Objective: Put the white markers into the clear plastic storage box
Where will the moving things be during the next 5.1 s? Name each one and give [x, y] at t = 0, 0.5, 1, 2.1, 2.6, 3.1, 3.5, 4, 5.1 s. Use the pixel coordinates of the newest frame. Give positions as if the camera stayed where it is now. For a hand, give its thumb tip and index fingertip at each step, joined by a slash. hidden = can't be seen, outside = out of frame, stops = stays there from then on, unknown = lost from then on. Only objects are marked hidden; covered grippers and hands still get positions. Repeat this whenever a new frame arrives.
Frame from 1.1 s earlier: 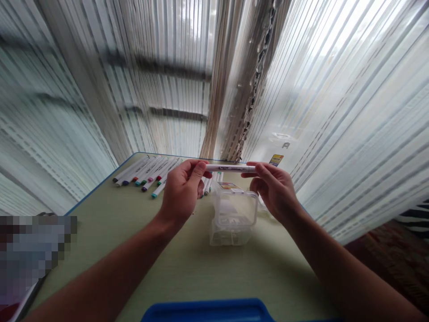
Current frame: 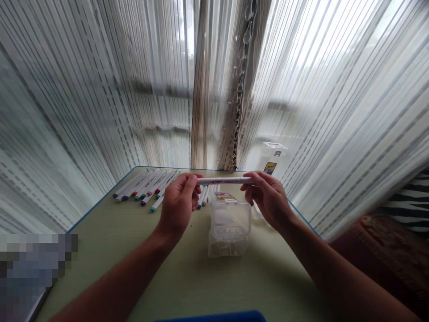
left hand: [200, 176]/[203, 179] [204, 181]/[205, 181] [213, 185]/[206, 185] [210, 181]/[207, 184] [211, 181]/[208, 184] [198, 178]/[206, 178] [201, 177]/[206, 179] [205, 182]/[206, 180] [210, 181]/[208, 186]
right hand: [250, 173]/[245, 178] [249, 179]/[245, 180] [237, 186]/[238, 181] [244, 178]/[240, 179] [242, 181]/[241, 181] [251, 173]/[242, 176] [251, 173]/[243, 175] [242, 181]/[241, 179] [242, 181]/[240, 182]

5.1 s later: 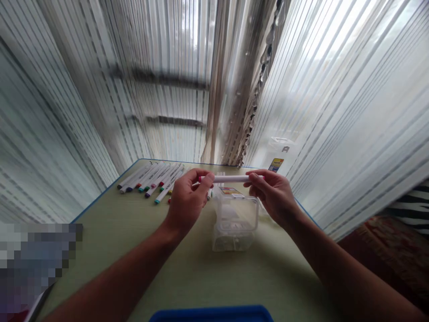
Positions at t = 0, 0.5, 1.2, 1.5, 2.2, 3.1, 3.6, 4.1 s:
white marker with pink cap: [230, 179] [231, 177] [227, 173] [228, 174] [226, 174] [231, 180] [236, 188] [225, 173]
left hand: [216, 175]/[214, 179] [211, 174]/[214, 176] [208, 175]/[207, 171] [209, 175]/[209, 171] [212, 173]/[211, 168] [229, 190]/[230, 173] [238, 201]/[243, 183] [209, 171]/[210, 167]
right hand: [250, 175]/[247, 176] [251, 173]/[248, 173] [252, 172]/[248, 172] [253, 173]/[249, 171] [244, 180]/[244, 173] [239, 187]/[236, 180] [239, 187]/[237, 179] [242, 185]/[240, 178]

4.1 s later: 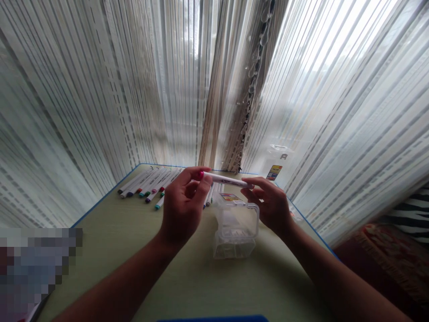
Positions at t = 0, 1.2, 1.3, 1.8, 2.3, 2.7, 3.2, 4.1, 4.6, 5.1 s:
white marker with pink cap: [226, 180] [227, 179] [227, 179] [227, 182] [236, 182] [232, 178] [229, 182] [233, 175] [231, 178] [232, 182]
left hand: [211, 178]/[212, 174] [206, 179]/[204, 174] [205, 178]/[204, 173] [204, 177]/[199, 174] [231, 194]/[218, 185] [218, 182]/[211, 177] [207, 181]/[204, 177] [206, 176]/[201, 174] [202, 166]/[195, 181] [201, 167]/[192, 185]
right hand: [242, 191]/[240, 184] [253, 189]/[252, 178] [252, 189]/[252, 178] [251, 194]/[253, 184] [254, 180]/[249, 176] [256, 180]/[252, 174] [251, 194]/[252, 187] [261, 178]/[258, 171] [261, 189]/[263, 174] [267, 194]/[261, 185]

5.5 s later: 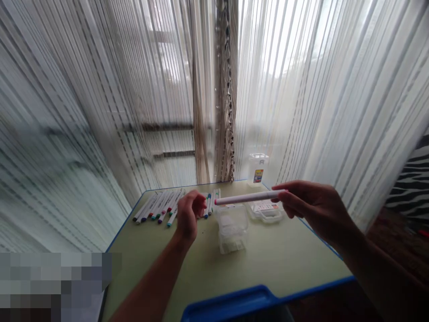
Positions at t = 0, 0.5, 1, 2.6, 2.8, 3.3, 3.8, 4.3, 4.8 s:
white marker with pink cap: [249, 197] [251, 220] [232, 227] [226, 226] stops
left hand: [198, 190]/[204, 200] [217, 199]/[217, 203] [225, 204]/[225, 211] [207, 200]/[207, 210] [208, 202]/[205, 214] [208, 203]/[206, 215] [197, 198]/[198, 208] [166, 190]/[165, 192] [147, 208]/[143, 204]
right hand: [277, 195]/[272, 190] [266, 225]/[264, 222] [231, 234]/[233, 234] unknown

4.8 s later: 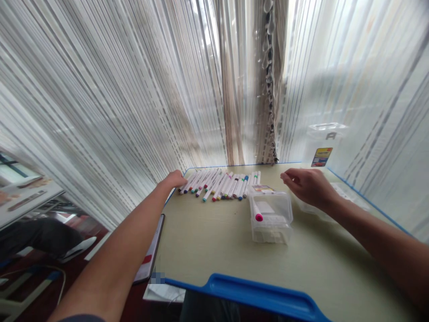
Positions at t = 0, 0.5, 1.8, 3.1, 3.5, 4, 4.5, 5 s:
white marker with dark cap: [184, 182] [182, 181] [246, 160] [261, 165] [260, 168] [256, 171] [288, 160] [269, 170]
left hand: [188, 182]/[186, 178] [188, 183]/[186, 180] [261, 164]/[254, 164] [245, 164]/[247, 163] [242, 166]/[243, 168] [249, 171]/[252, 169] [247, 170]/[250, 169] [253, 173]/[256, 169]
right hand: [282, 176]/[287, 185] [279, 177]/[287, 187] [286, 170]/[278, 161] [291, 156]/[288, 178] [280, 165]/[277, 166] [270, 179]/[267, 175] [284, 163]/[286, 161] [277, 169]/[276, 168]

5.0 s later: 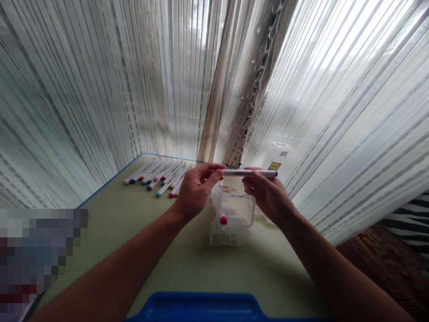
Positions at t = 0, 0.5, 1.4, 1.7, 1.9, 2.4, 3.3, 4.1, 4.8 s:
white marker with dark cap: [248, 173] [228, 170] [231, 172] stops
left hand: [226, 173]/[228, 171] [203, 163]/[207, 165] [206, 167]/[208, 169] stops
right hand: [249, 174]/[246, 173] [252, 170]/[248, 168] [258, 172]/[256, 173] [259, 174]/[257, 175] stops

